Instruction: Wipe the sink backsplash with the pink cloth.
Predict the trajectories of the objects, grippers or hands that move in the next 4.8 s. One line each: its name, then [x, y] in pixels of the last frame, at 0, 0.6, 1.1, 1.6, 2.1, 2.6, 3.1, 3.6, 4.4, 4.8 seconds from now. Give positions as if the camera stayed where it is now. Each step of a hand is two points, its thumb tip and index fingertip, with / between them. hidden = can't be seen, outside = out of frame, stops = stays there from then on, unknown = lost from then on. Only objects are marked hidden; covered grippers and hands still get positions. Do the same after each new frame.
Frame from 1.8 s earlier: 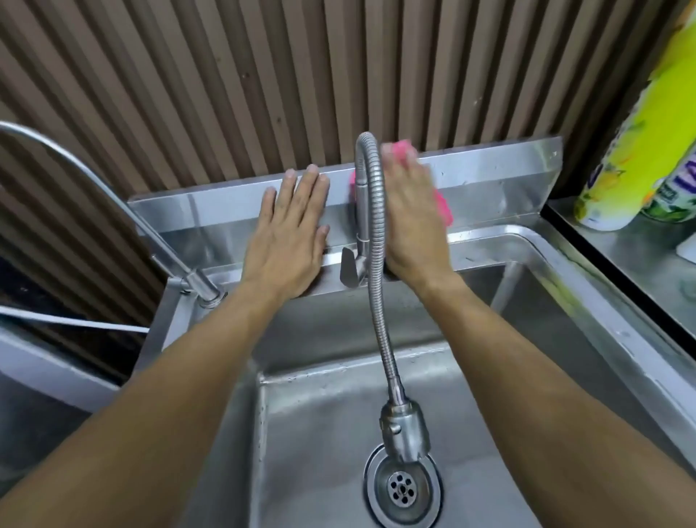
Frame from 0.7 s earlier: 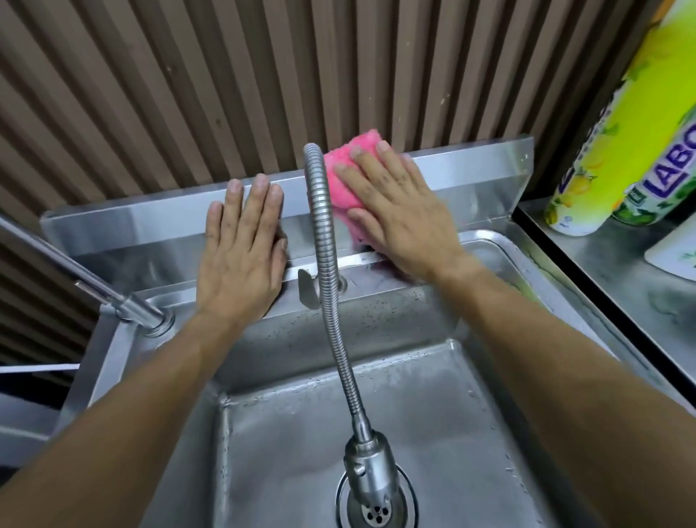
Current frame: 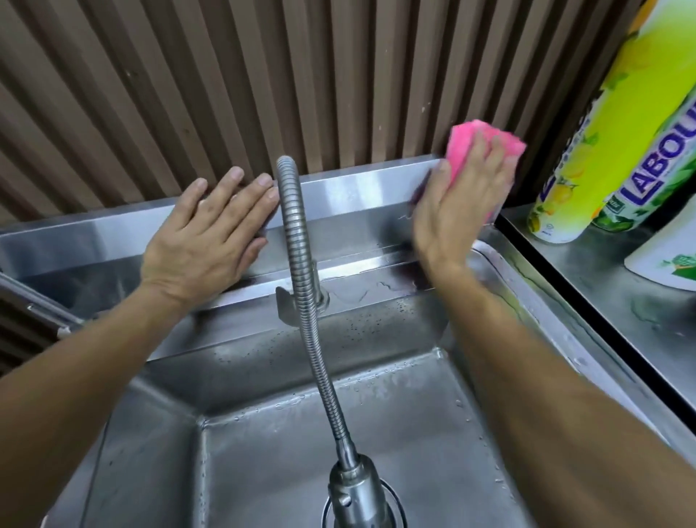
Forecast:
pink cloth: [478, 152] [380, 173] [450, 199] [335, 274] [348, 258] [441, 227] [404, 256] [408, 245] [296, 237] [303, 243]
left hand: [257, 228]/[263, 183] [257, 229]/[258, 183] [255, 228]/[260, 184] [253, 269]/[252, 215] [255, 272]/[253, 217] [253, 274]/[252, 217] [253, 272]/[252, 217] [255, 270]/[252, 215] [225, 268]/[231, 212] [218, 281]/[214, 213]
right hand: [450, 161]/[488, 134] [346, 189]/[390, 149] [448, 208]/[445, 172] [326, 304]/[331, 246] [366, 277]/[356, 257] [460, 240]/[455, 233] [427, 246]/[446, 220] [406, 261]/[415, 244] [332, 251]/[306, 227] unknown

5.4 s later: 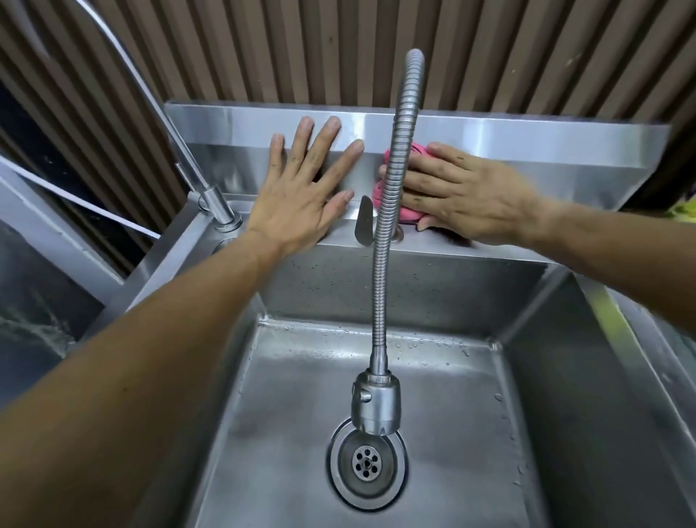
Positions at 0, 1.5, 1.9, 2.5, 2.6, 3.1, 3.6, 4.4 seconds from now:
pink cloth: [405, 185] [500, 150] [541, 153] [602, 158] [504, 177] [544, 211] [642, 177] [584, 208]
left hand: [347, 190]/[352, 138] [371, 162]/[408, 119] unknown
right hand: [415, 213]/[388, 173] [502, 168]/[506, 154] unknown

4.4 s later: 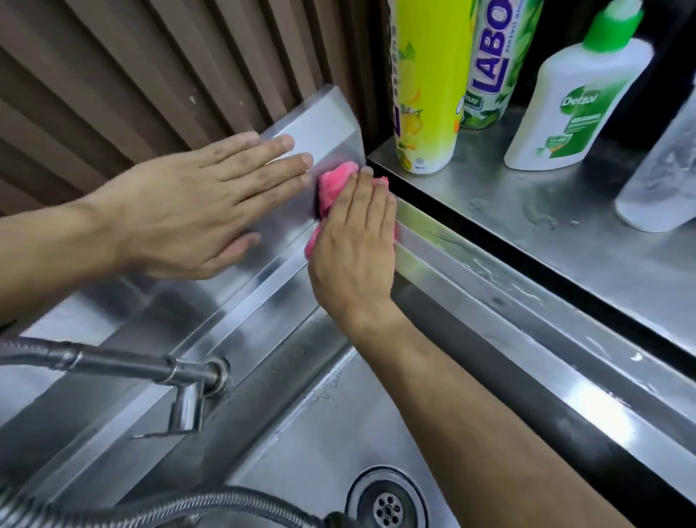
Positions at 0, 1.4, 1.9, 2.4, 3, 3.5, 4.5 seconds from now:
pink cloth: [343, 196] hidden hidden [451, 255] [467, 264] [468, 276] [652, 400]

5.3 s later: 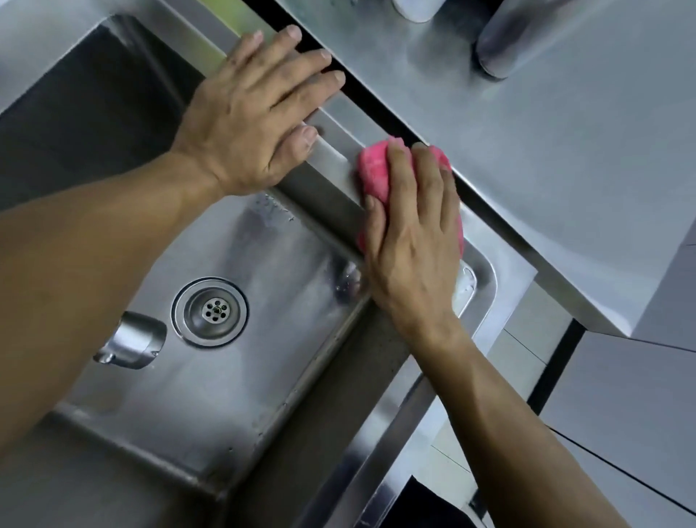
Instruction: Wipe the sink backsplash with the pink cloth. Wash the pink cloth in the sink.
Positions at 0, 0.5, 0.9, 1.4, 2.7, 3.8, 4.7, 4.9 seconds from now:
pink cloth: [400, 183] [428, 206] [443, 233] [468, 306] [479, 263] [150, 437] [122, 397] [122, 396]
left hand: [313, 116]/[329, 55] [308, 116]/[327, 57] [368, 193]/[395, 138] [412, 214]/[433, 156] [412, 217]/[423, 161] [23, 423]/[34, 374] outside outside
right hand: [385, 191]/[407, 146] [415, 218]/[435, 174] [441, 247]/[453, 199] [462, 326]/[458, 282] [477, 272]/[471, 235] [173, 446]/[118, 438] [153, 400]/[88, 401] [142, 404]/[74, 398]

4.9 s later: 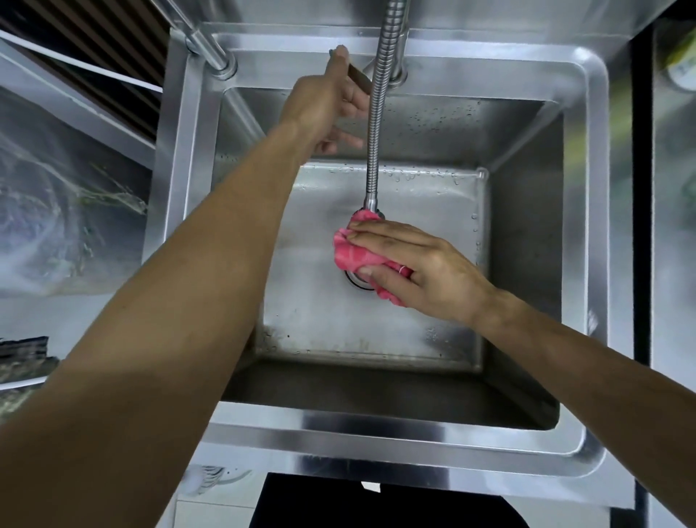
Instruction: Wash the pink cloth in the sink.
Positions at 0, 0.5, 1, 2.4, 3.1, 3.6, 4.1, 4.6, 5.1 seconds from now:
pink cloth: [364, 253] [365, 298] [366, 287] [365, 280] [366, 284] [374, 285] [374, 290] [365, 312] [364, 237]
left hand: [339, 52]/[361, 110] [336, 250]/[358, 253] [350, 261]/[356, 274] [360, 262]/[367, 254] [355, 253]/[359, 271] [364, 251]/[376, 258] [365, 255]/[376, 264] [343, 288]/[347, 283] [347, 232]/[343, 204]
right hand: [365, 266]/[352, 230] [355, 303]/[352, 276] [378, 295]/[383, 274] [377, 259]/[371, 252] [371, 254]/[365, 253] [387, 241]/[382, 257] [377, 250]/[369, 265] [399, 307]/[377, 302] [397, 238]/[379, 228]

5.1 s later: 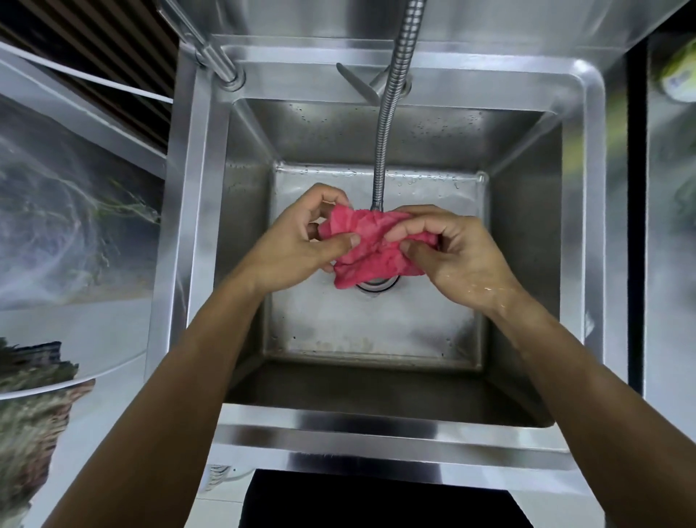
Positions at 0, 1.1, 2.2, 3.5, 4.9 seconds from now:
pink cloth: [372, 246] [373, 200] [371, 316] [378, 304] [382, 308]
metal faucet lever handle: [357, 84] [375, 85] hidden hidden hidden
left hand: [356, 242]/[352, 215] [372, 105]/[364, 75] [359, 324]/[377, 299] [356, 315]/[358, 311] [366, 306]/[378, 293]
right hand: [403, 247]/[387, 239] [406, 200]/[383, 177] [375, 355]/[368, 341] [368, 342]/[375, 307] [380, 339]/[385, 330]

